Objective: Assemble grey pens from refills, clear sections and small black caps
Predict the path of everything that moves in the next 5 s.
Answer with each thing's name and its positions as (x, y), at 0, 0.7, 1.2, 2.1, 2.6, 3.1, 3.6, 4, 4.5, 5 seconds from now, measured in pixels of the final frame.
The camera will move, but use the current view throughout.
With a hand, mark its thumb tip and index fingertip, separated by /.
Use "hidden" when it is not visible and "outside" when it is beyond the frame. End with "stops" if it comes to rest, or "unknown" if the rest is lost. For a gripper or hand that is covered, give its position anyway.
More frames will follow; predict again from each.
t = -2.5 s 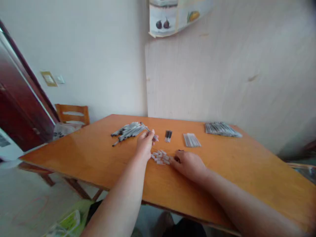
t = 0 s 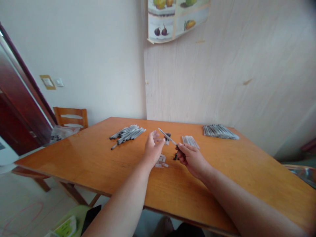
grey pen barrel: (168, 137) (164, 138) (163, 139) (163, 139) (163, 139) (163, 140) (162, 140) (160, 139) stops
small black cap: (178, 146) (174, 148) (174, 148) (174, 149) (174, 149) (174, 149) (174, 148) (176, 148) (185, 151) (186, 155)
left hand: (165, 140)/(159, 132) (169, 140)/(169, 142) (169, 140)/(168, 143) (169, 140)/(168, 143) (169, 140)/(168, 143) (169, 140)/(168, 142) (167, 139)/(167, 142) (164, 138)/(164, 141) stops
right hand: (179, 143)/(178, 150) (176, 146)/(175, 153) (176, 145)/(174, 153) (175, 147)/(176, 154) (174, 148)/(177, 152) (174, 148)/(177, 150) (174, 149)/(176, 151) (175, 150)/(177, 151) (187, 153)/(187, 155) (188, 154)/(188, 157)

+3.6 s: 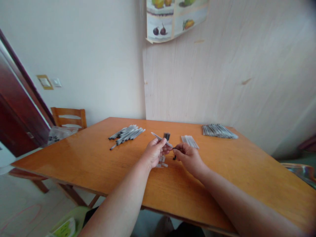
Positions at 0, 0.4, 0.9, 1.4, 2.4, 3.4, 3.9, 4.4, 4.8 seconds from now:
grey pen barrel: (161, 140) (160, 139) (158, 139) (158, 138) (161, 139) (152, 137) (144, 137) (147, 137) (147, 137)
small black cap: (173, 148) (175, 148) (185, 151) (185, 154) hidden hidden hidden hidden hidden
thin black pen refill: hidden hidden hidden hidden hidden (169, 147) (176, 139) (172, 137) (170, 138)
left hand: (167, 139)/(166, 142) (164, 138)/(164, 141) (162, 137)/(162, 140) (162, 138)/(162, 141) (166, 139)/(166, 142) (157, 136)/(156, 139) (149, 133)/(149, 137) (150, 135)/(151, 138) (151, 135)/(152, 138)
right hand: (173, 149)/(175, 151) (175, 150)/(176, 151) (186, 153)/(186, 155) (187, 154)/(187, 157) (179, 148)/(179, 152) (182, 154)/(183, 157) (183, 146)/(186, 150) (176, 141)/(179, 143) (171, 140)/(176, 143)

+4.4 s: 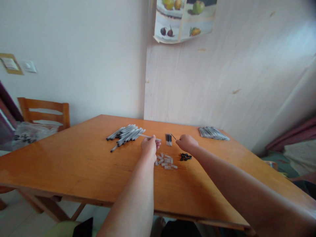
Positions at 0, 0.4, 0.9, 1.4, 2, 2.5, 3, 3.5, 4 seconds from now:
grey pen barrel: (151, 138) (151, 138) (151, 138) (153, 138) (154, 136) (189, 132) (196, 143) stops
left hand: (155, 135)/(156, 138) (156, 136)/(156, 139) (157, 136)/(158, 139) (159, 137)/(158, 139) (163, 137)/(161, 141) stops

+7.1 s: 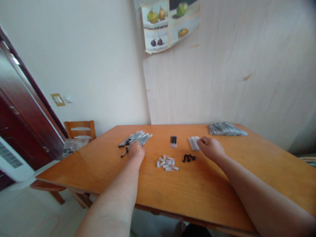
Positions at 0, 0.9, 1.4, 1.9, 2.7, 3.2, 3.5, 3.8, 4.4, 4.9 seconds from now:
grey pen barrel: hidden (137, 144) (159, 134) (181, 138) (171, 139) (169, 138) (153, 138) (154, 137) (155, 137) (160, 136)
clear pen section: hidden hidden (168, 128) (193, 140) (182, 148) (180, 147) (179, 152) (180, 160) (177, 164) (178, 165)
small black cap: hidden hidden hidden hidden (161, 130) (160, 131) (152, 131) (144, 131) (146, 130) (155, 129)
left hand: (140, 146)/(140, 146) (139, 146)/(138, 147) (152, 140)/(152, 139) (170, 138)/(170, 137) (173, 137)/(172, 138) (169, 135)/(169, 138) (155, 132)/(154, 136) (157, 132)/(156, 136) (158, 134)/(158, 137) (165, 136)/(164, 137)
right hand: (199, 141)/(201, 147) (199, 141)/(201, 147) (198, 138)/(199, 144) (194, 137)/(195, 141) (181, 147)/(181, 151) (178, 147)/(182, 152) (177, 152)/(181, 157) (181, 161)/(182, 164) (183, 166)/(181, 166) (182, 158)/(181, 161)

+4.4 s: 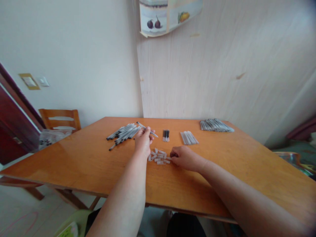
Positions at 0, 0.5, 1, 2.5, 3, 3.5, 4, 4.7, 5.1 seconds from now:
grey pen barrel: (148, 130) (153, 129) (167, 136) (164, 131) stops
small black cap: (138, 122) (148, 122) (175, 138) stops
left hand: (151, 127)/(150, 131) (158, 129)/(157, 130) (169, 139)/(169, 134) (170, 133)/(169, 135) stops
right hand: (175, 159)/(172, 160) (174, 152)/(173, 155) (177, 135)/(175, 144) (175, 138)/(177, 144) stops

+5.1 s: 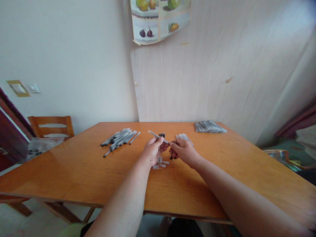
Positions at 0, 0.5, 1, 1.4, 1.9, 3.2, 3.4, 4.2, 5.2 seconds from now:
grey pen barrel: (159, 137) (158, 138) (156, 137) (156, 137) (156, 137) (144, 136) (140, 138) (143, 138) (144, 137)
small black cap: (170, 144) (171, 144) (179, 145) (181, 149) (181, 152) hidden hidden hidden hidden
left hand: (164, 138)/(163, 140) (162, 137)/(163, 140) (160, 137)/(161, 140) (160, 138)/(162, 140) (160, 138)/(162, 140) (150, 136)/(150, 138) (145, 136)/(146, 138) (149, 137)/(148, 140) (149, 137)/(150, 140)
right hand: (169, 144)/(171, 148) (172, 146)/(172, 146) (180, 147)/(180, 148) (181, 150)/(182, 152) (181, 149)/(183, 153) (176, 144)/(178, 148) (178, 143)/(179, 147) (172, 140)/(175, 143) (166, 142)/(169, 144)

